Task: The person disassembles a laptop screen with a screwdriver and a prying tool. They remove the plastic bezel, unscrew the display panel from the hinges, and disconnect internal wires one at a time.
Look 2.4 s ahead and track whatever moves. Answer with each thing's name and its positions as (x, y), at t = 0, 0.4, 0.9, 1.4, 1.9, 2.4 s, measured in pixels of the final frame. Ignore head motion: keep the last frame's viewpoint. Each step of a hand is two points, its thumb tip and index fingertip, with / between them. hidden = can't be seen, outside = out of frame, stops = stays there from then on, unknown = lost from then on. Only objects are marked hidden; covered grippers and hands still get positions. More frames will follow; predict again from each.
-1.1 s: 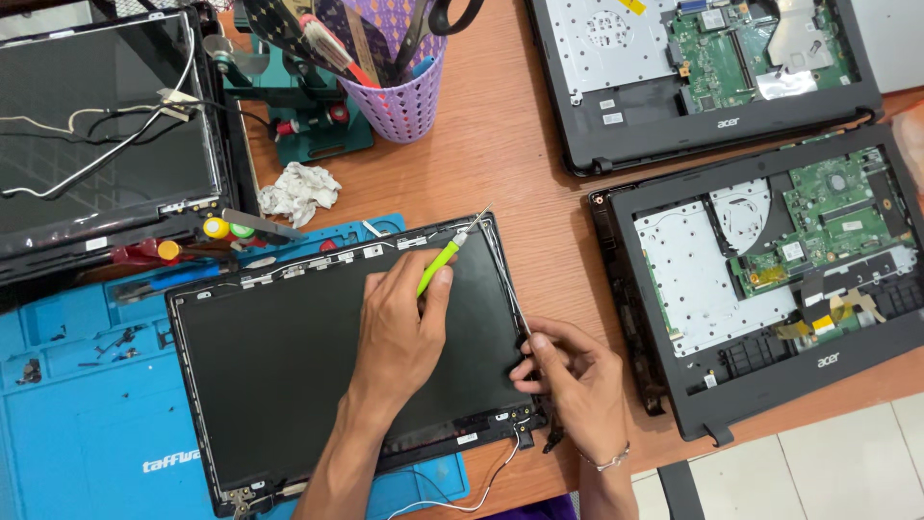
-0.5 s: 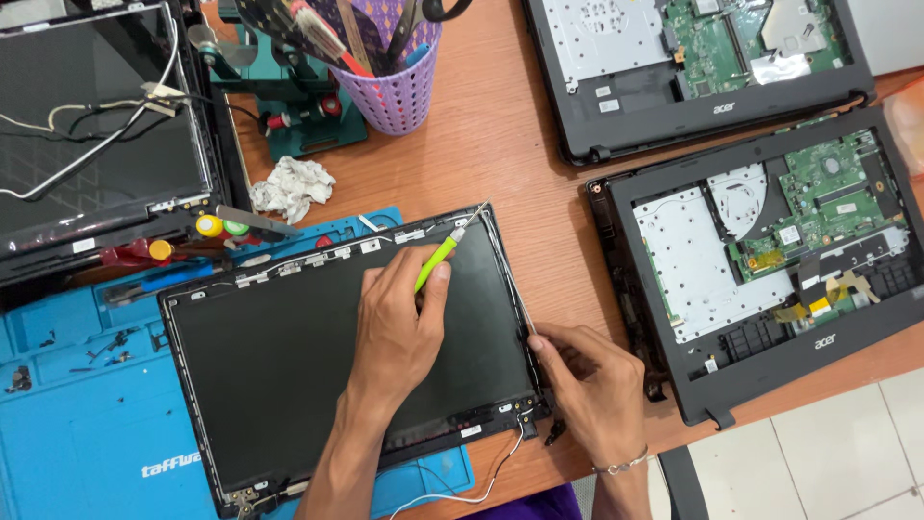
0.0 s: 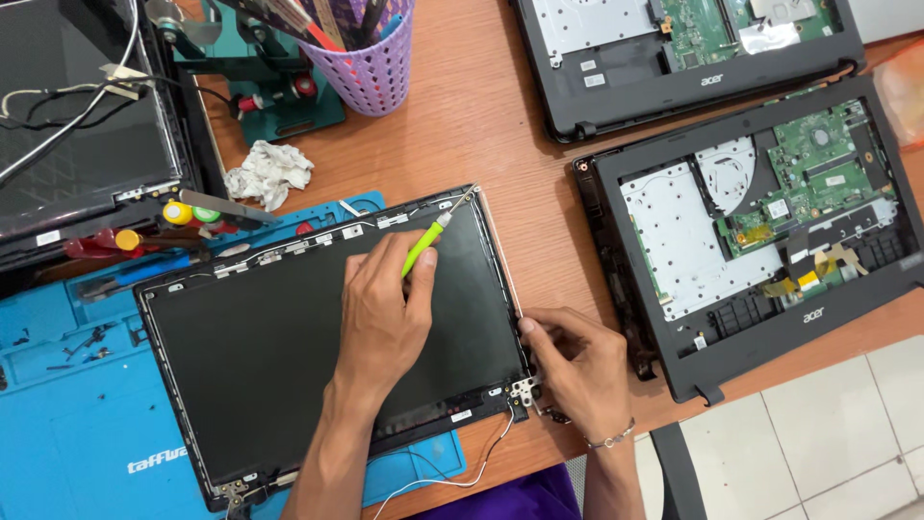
green-handled screwdriver: (432, 234) (431, 237) (432, 237) (395, 242) (161, 397) (24, 458)
thin metal hinge bracket: (508, 292) (504, 295) (502, 295) (505, 298) (479, 315) (479, 315)
left hand: (432, 252)/(431, 242) (431, 254)/(430, 243) (432, 256)/(431, 246) (378, 262)/(386, 246) (150, 417)/(148, 397) (24, 468)/(17, 451)
right hand: (524, 324)/(523, 312) (517, 333)/(524, 317) (511, 323)/(516, 309) (513, 329)/(515, 298) (339, 383)/(334, 337) (200, 409)/(179, 373)

